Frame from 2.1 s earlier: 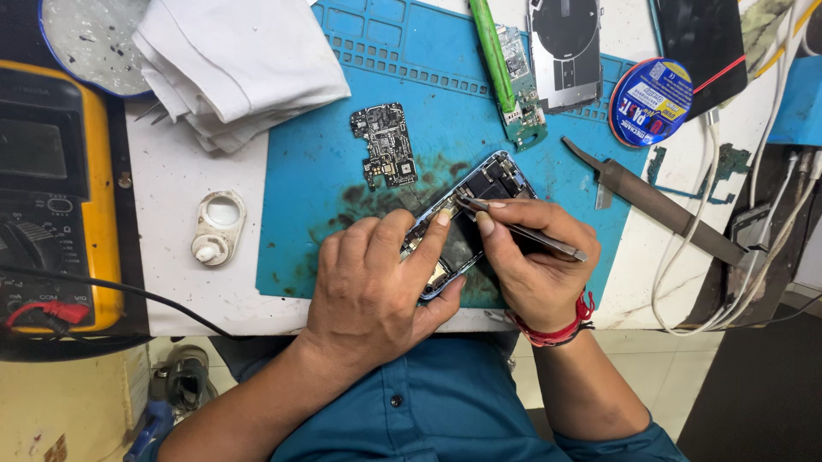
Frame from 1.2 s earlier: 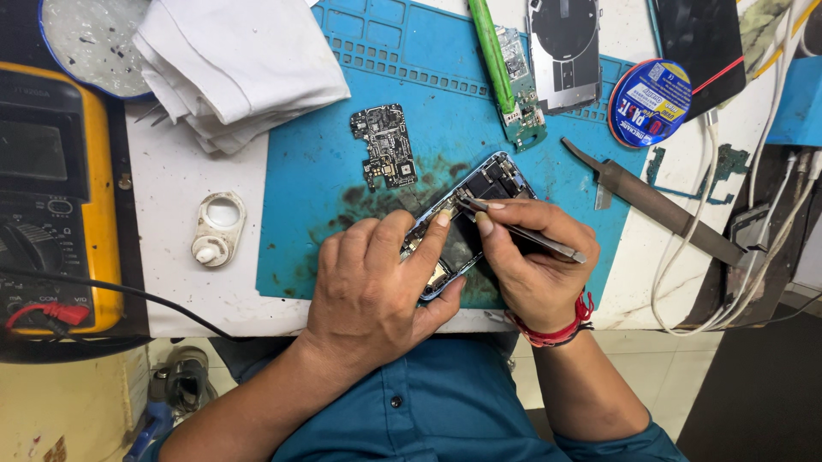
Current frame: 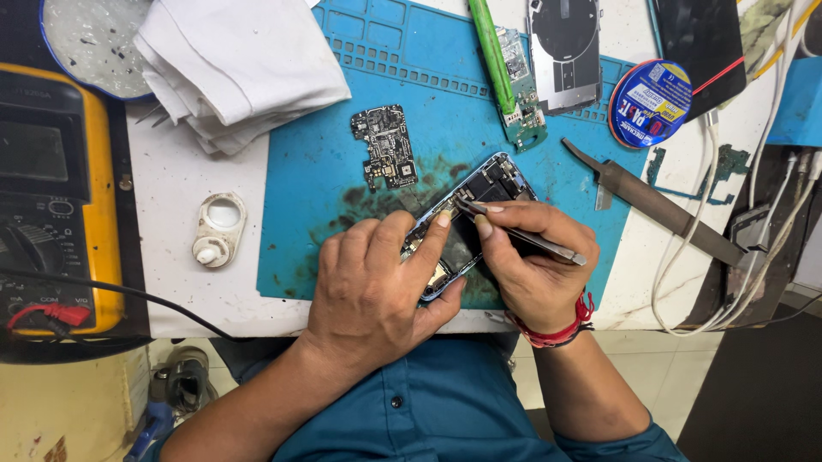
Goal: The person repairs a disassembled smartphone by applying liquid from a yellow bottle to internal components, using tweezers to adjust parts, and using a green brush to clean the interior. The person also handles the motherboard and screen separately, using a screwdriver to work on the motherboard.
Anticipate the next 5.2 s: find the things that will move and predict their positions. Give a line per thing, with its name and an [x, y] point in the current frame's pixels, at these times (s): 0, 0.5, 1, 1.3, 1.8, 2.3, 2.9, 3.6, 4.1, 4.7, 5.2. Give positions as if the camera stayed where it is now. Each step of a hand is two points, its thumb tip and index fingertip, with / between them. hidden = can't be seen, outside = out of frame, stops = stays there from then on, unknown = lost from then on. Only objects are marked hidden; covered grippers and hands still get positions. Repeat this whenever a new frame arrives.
opened blue smartphone: [462, 226] [463, 226] [464, 228] [464, 227] [463, 227] [465, 227] [464, 226] [464, 226] [463, 237] [477, 237] [470, 233]
short flat metal tweezers: [524, 235] [524, 232] [523, 235] [523, 233] [523, 234] [524, 234] [524, 233] [523, 233] [586, 206] [595, 202] [595, 202]
folded white cloth: [238, 68] [238, 68] [238, 68] [238, 68] [238, 68] [238, 68] [238, 68] [238, 68] [238, 68] [238, 68] [252, 40]
left hand: [456, 283]/[441, 219] [457, 282]/[443, 218] [458, 282]/[443, 218] [458, 283]/[443, 218] [458, 282]/[443, 218] [458, 281]/[443, 217] [458, 281]/[443, 217] [457, 283]/[443, 217] [451, 293]/[439, 228] [437, 277]/[427, 252] [300, 120]/[276, 53]
right hand: [488, 224]/[492, 212] [489, 223]/[492, 211] [488, 227]/[492, 213] [488, 224]/[492, 211] [488, 225]/[492, 212] [489, 224]/[493, 210] [488, 222]/[493, 208] [489, 225]/[492, 213] [569, 215]/[584, 219] [540, 269]/[560, 280] [524, 279]/[541, 291]

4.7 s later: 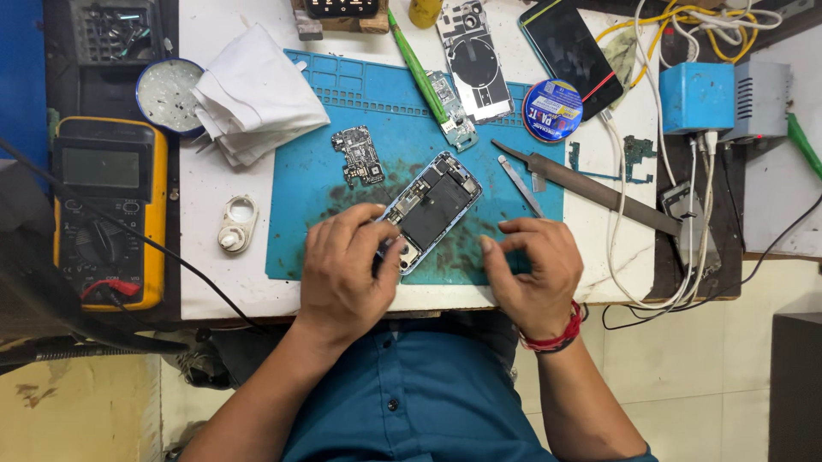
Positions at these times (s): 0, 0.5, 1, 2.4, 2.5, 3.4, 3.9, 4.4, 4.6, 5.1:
folded white cloth: [257, 98] [262, 84] hidden [288, 77] stops
long pointed metal tweezers: hidden hidden hidden [523, 251] [500, 264] [577, 266] [516, 224] [483, 221] stops
yellow squeeze bottle: [425, 12] [425, 12] [425, 12] [425, 12] [425, 12] [458, 2] [348, 186] [334, 193] stops
left hand: [403, 250]/[391, 227] [293, 137]/[276, 95] unknown
right hand: [487, 239]/[502, 243] [473, 246]/[487, 251] [466, 255]/[481, 258] [573, 239]/[551, 239] [530, 251]/[515, 255] [541, 248]/[550, 236] [483, 222]/[493, 199] [447, 212]/[458, 191] stops

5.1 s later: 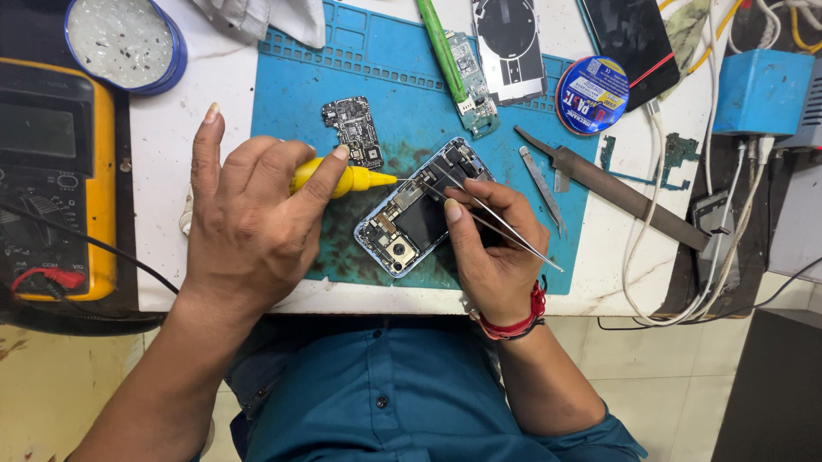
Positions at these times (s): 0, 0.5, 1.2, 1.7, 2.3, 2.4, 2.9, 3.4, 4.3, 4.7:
yellow squeeze bottle: [327, 178] [318, 174] [178, 123] [171, 126] stops
left hand: [317, 182]/[343, 151] [311, 201]/[315, 146] [218, 140]/[151, 106] [286, 226]/[146, 195] [428, 261]/[402, 195] stops

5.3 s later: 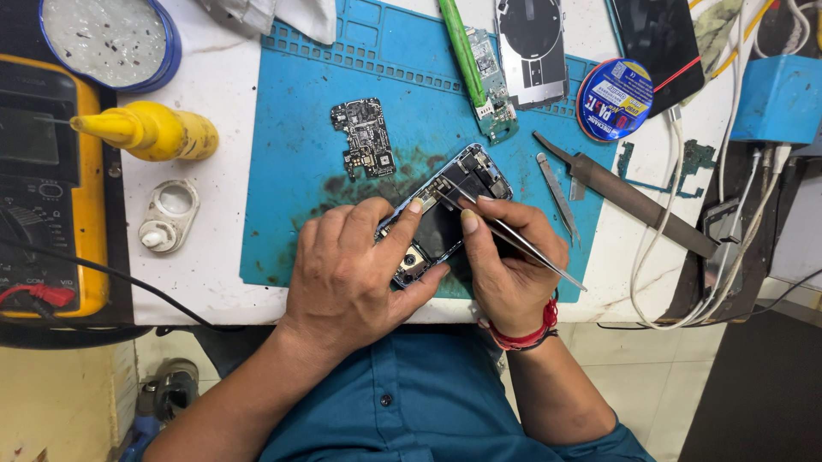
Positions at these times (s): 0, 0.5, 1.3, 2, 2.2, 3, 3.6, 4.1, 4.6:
opened blue smartphone: [441, 217] [443, 217] [443, 217] [444, 218] [443, 218] [437, 224] [426, 244] [426, 243] hidden
long pointed metal tweezers: [512, 236] [515, 234] [514, 235] [513, 237] [513, 237] [568, 209] [533, 204] stops
left hand: [438, 273]/[414, 206] [439, 272]/[414, 204] [439, 273]/[414, 205] [439, 273]/[414, 206] [439, 273]/[414, 206] [419, 282]/[422, 212] [417, 285]/[413, 226] [418, 286]/[413, 226] unknown
right hand: [470, 217]/[482, 201] [471, 216]/[484, 200] [472, 216]/[482, 200] [469, 218]/[479, 202] [470, 219]/[480, 203] [545, 194]/[542, 187] [505, 196]/[507, 201] [499, 197]/[502, 202] [497, 200]/[500, 202]

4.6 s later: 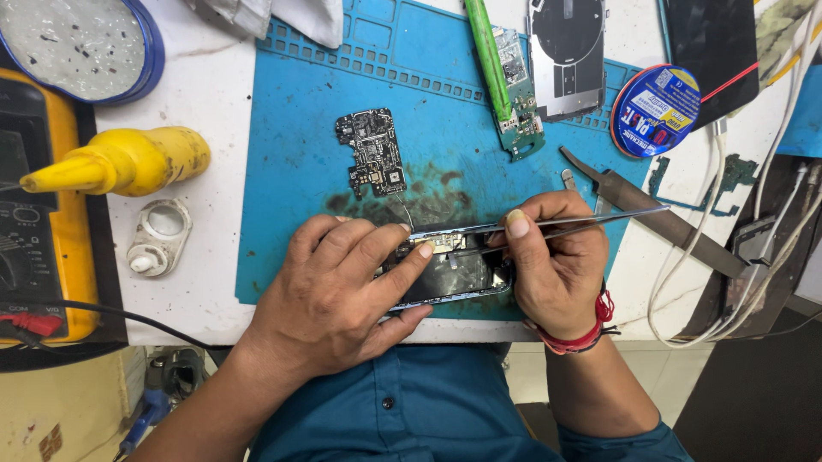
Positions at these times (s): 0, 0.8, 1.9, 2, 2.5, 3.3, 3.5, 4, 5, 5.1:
opened blue smartphone: hidden hidden [434, 266] [434, 266] [434, 266] [435, 253] [440, 258] [456, 256] [467, 240] [468, 240]
long pointed metal tweezers: [555, 226] [554, 226] [550, 224] [553, 221] [551, 224] [562, 278] [507, 309] [551, 249] [526, 280] [528, 280]
right hand: [517, 220]/[519, 221] [517, 218]/[519, 222] [515, 215]/[517, 220] [516, 213]/[518, 219] [514, 214]/[517, 220] [529, 268]/[552, 245] [483, 305]/[505, 285] [538, 249]/[549, 224] [484, 257]/[499, 250] [485, 256]/[499, 250]

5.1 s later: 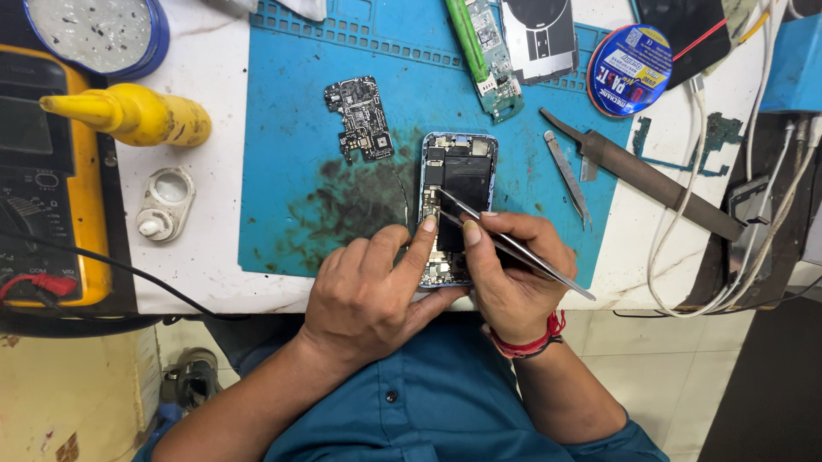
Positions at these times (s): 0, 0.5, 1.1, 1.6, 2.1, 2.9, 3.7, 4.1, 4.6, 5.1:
opened blue smartphone: [456, 212] [456, 212] [455, 211] [455, 210] [456, 211] [453, 195] stops
yellow squeeze bottle: [136, 115] [136, 115] [136, 115] [136, 115] [136, 115] [126, 119] [329, 182] [329, 182] [328, 182] [155, 142]
left hand: [459, 289]/[427, 221] [459, 290]/[427, 221] [459, 289]/[427, 220] [459, 289]/[427, 220] [460, 289]/[428, 218] [203, 158]/[84, 106] [300, 194]/[317, 148] [301, 190]/[318, 151] [297, 191]/[315, 152] [206, 151]/[129, 114]
right hand: [473, 226]/[486, 218] [473, 225]/[488, 218] [473, 226]/[486, 217] [472, 225]/[485, 218] [473, 226]/[486, 218] [483, 229]/[500, 209] [473, 223]/[490, 201] [471, 223]/[487, 202] stops

